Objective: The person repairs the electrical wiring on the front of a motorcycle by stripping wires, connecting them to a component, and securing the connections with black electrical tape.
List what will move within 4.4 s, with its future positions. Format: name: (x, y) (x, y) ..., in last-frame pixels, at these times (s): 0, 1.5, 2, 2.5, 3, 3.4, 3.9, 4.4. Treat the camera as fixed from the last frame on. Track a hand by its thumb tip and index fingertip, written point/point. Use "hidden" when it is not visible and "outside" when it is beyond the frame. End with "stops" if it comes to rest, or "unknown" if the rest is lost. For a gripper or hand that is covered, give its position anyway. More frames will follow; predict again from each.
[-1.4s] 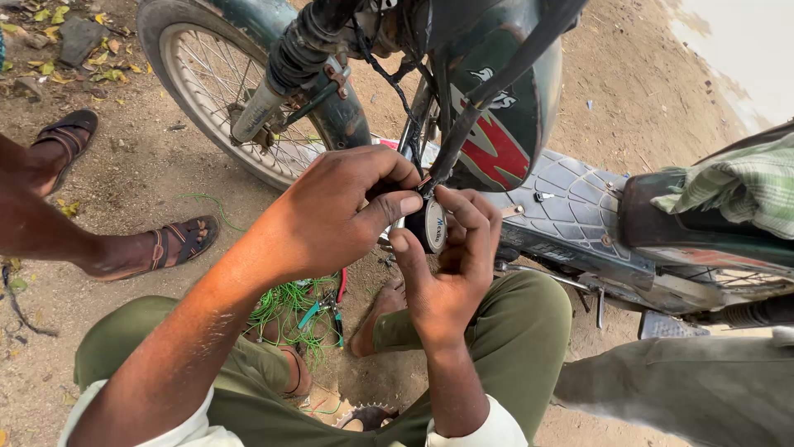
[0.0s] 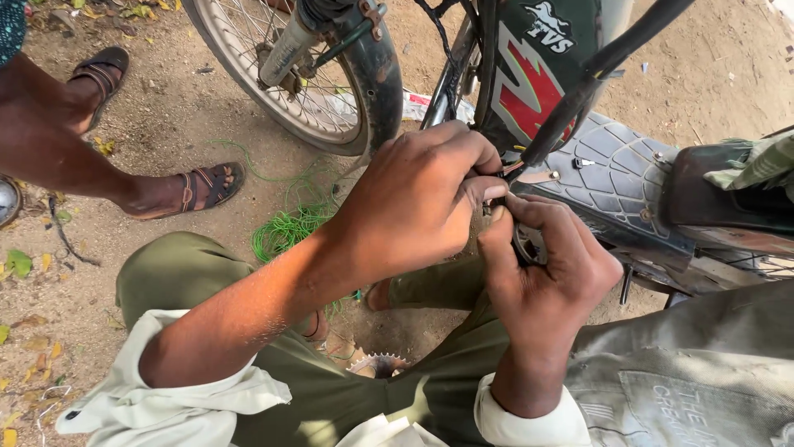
roll of black electrical tape: (526, 242) (495, 181) (465, 172) (489, 184) (474, 194) (489, 190) (475, 207) (434, 189)
black-sleeved wiring harness with coloured wires: (521, 164) (464, 113) (455, 108) (476, 116) (469, 121) (450, 99) (470, 101) (393, 88)
left hand: (491, 183)/(487, 166) (449, 145)/(454, 138) (450, 142)/(444, 64) (442, 74)/(443, 47) (459, 156)/(463, 94) (429, 127)/(427, 85) (479, 161)/(466, 105) (349, 143)/(370, 107)
right hand: (497, 205)/(514, 210) (459, 178)/(460, 179) (432, 170)/(435, 159) (466, 188)/(468, 197) (446, 189)/(433, 184) (470, 199)/(474, 211) (453, 206)/(447, 194) (434, 175)/(423, 168)

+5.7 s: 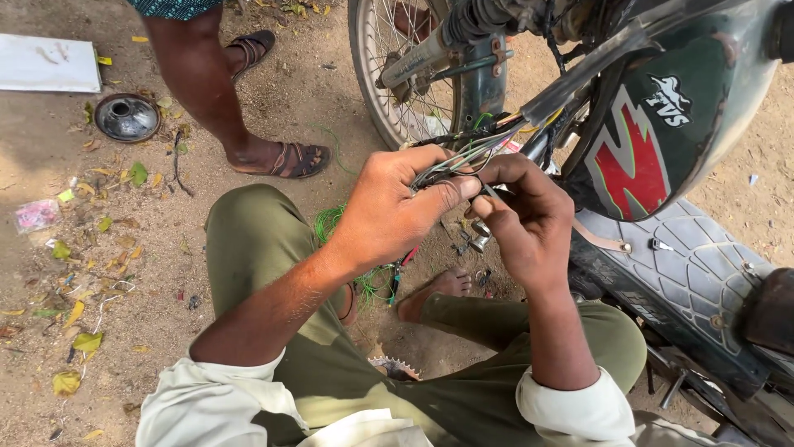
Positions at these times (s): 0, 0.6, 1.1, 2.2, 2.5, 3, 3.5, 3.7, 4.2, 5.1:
roll of black electrical tape: (499, 199) (486, 189) (493, 171) (507, 171) (498, 184) (485, 201) (490, 194) (500, 214) (525, 189) (546, 222)
black-sleeved wiring harness with coloured wires: (496, 139) (490, 124) (500, 134) (501, 123) (499, 128) (496, 135) (507, 149) (514, 163) (523, 139) (550, 160)
left hand: (467, 188)/(467, 190) (438, 163)/(451, 173) (465, 197)/(454, 154) (459, 178)/(471, 157) (457, 183)/(475, 159) (461, 187)/(460, 160) (456, 189)/(488, 166) (461, 192)/(497, 174) (479, 192)/(494, 158) (523, 196)/(527, 177)
right hand: (481, 201)/(483, 181) (502, 196)/(497, 191) (512, 174)/(506, 170) (496, 156)/(501, 150) (505, 168)/(493, 162) (493, 186)/(486, 168) (508, 187)/(494, 171) (511, 194)/(498, 169) (505, 179)/(508, 170) (525, 209)/(539, 191)

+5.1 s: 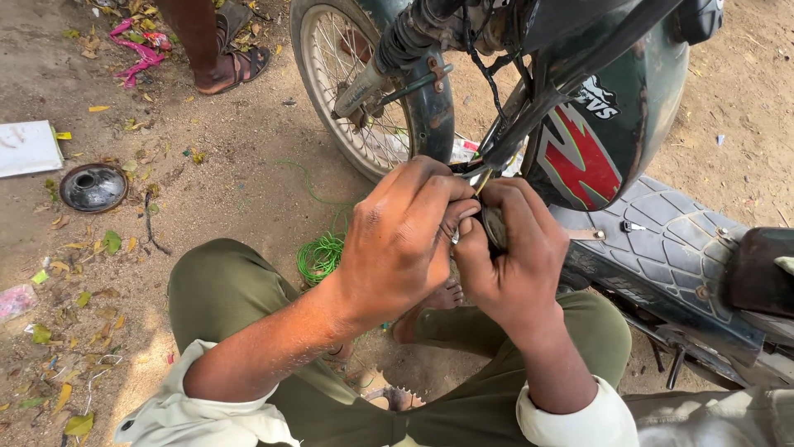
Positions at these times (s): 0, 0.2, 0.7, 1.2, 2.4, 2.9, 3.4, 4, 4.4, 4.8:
roll of black electrical tape: (494, 227) (500, 272) (522, 263) (519, 208) (511, 213) (521, 240) (516, 233) (523, 206) (512, 220) (502, 200)
black-sleeved wiring harness with coloured wires: (484, 170) (500, 192) (484, 148) (480, 154) (486, 161) (484, 165) (478, 140) (479, 154) (475, 163) (467, 156)
left hand: (464, 209)/(462, 192) (475, 229)/(472, 217) (478, 194)/(477, 167) (460, 205)/(465, 171) (467, 208)/(473, 186) (466, 195)/(467, 179) (459, 175)/(454, 164) (448, 205)/(442, 154) (441, 199)/(443, 166) (446, 196)/(451, 151)
right hand: (473, 219)/(482, 199) (480, 250)/(492, 232) (488, 244)/(496, 229) (483, 197)/(489, 182) (491, 183)/(494, 189) (500, 220)/(485, 200) (540, 207)/(504, 204) (493, 172)/(497, 152) (508, 149)/(498, 150) (503, 164)/(485, 161)

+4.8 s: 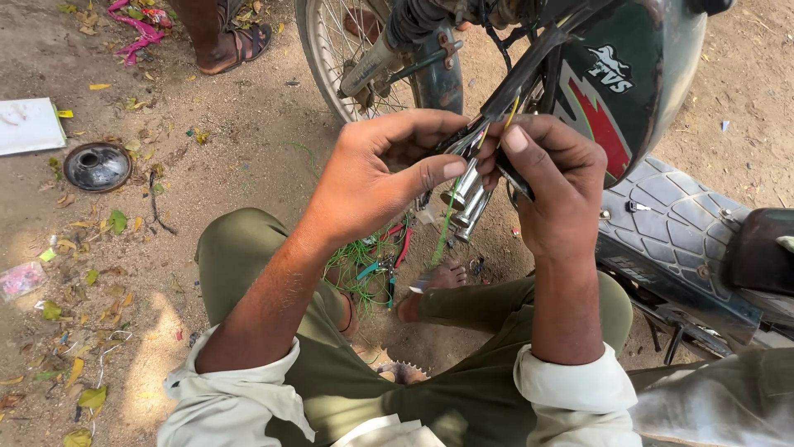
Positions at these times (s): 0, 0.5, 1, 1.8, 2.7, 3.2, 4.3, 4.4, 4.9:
roll of black electrical tape: (515, 174) (494, 172) (505, 183) (521, 201) (490, 200) (472, 204) (506, 209) (503, 210) (500, 211)
black-sleeved wiring harness with coloured wires: (480, 128) (477, 127) (495, 150) (530, 160) (479, 144) (472, 134) (500, 131) (503, 135) (495, 125)
left hand: (458, 168)/(464, 122) (438, 154)/(452, 125) (452, 182)/(468, 151) (451, 117)/(469, 91) (408, 196)/(428, 162) (465, 219)/(452, 183) (480, 222)/(470, 198) (473, 215)/(465, 201) (477, 224)/(473, 193)
right hand: (517, 137)/(498, 134) (473, 169)/(476, 135) (465, 168)/(476, 154) (485, 191)/(480, 188) (569, 163)/(492, 156) (553, 210)/(503, 152) (536, 242)/(561, 166) (528, 241)/(554, 172) (542, 242)/(554, 174)

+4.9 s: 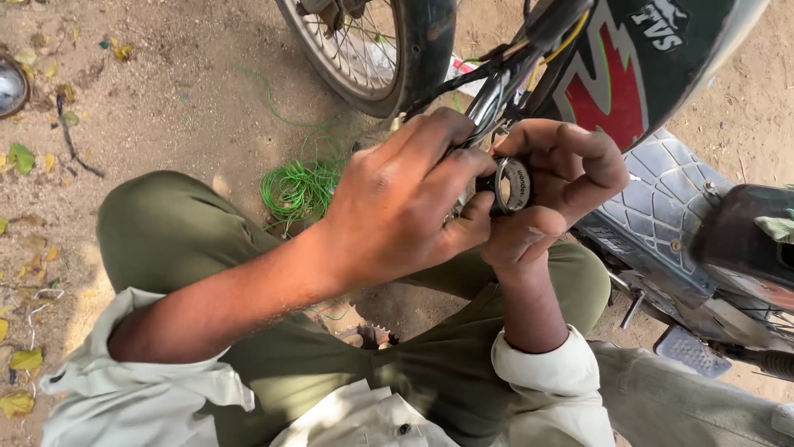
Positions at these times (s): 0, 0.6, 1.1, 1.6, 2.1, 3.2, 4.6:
roll of black electrical tape: (505, 186) (523, 183) (522, 188) (544, 178) (548, 191) (529, 200) (460, 149)
black-sleeved wiring harness with coloured wires: (515, 75) (531, 39) (541, 78) (523, 62) (507, 88) (518, 73) (475, 76)
left hand: (476, 199)/(477, 163) (494, 185)/(491, 154) (486, 174)/(482, 154) (519, 195)/(518, 152) (510, 195)/(506, 178) (499, 225)/(518, 163) (398, 136)/(427, 115)
right hand: (553, 230)/(570, 143) (607, 204)/(593, 133) (586, 209)/(579, 150) (600, 221)/(616, 144) (548, 219)/(588, 160) (571, 245)/(582, 147) (463, 147)/(463, 139)

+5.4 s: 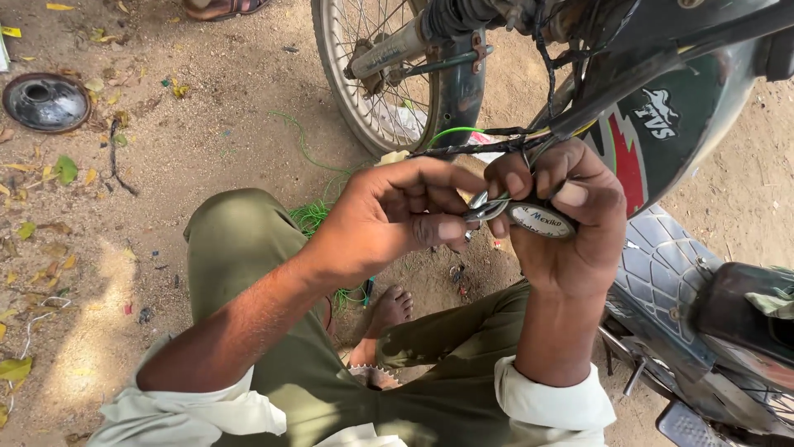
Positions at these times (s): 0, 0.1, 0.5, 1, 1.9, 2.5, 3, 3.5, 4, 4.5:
roll of black electrical tape: (541, 217) (529, 215) (489, 174) (504, 185) (478, 239) (449, 157) (437, 146) (449, 148) (457, 143) (466, 184)
black-sleeved wiring harness with coloured wires: (533, 149) (531, 151) (535, 159) (521, 149) (532, 166) (525, 132) (508, 102) (508, 129) (522, 137) (500, 132)
left hand: (455, 228)/(475, 189) (453, 212)/(468, 196) (448, 207)/(454, 164) (437, 188)/(461, 158) (423, 238)/(468, 198) (456, 202)/(456, 186) (462, 184)/(446, 175) (462, 192)/(455, 176) (471, 188)/(453, 179) (440, 190)/(440, 192)
right hand: (566, 189)/(546, 196) (553, 194)/(534, 197) (485, 181)/(502, 164) (471, 182)/(517, 160) (484, 208)/(476, 201) (470, 194)/(491, 175) (473, 158)/(479, 137) (469, 176)/(476, 130) (473, 165)/(487, 152) (455, 205)/(475, 182)

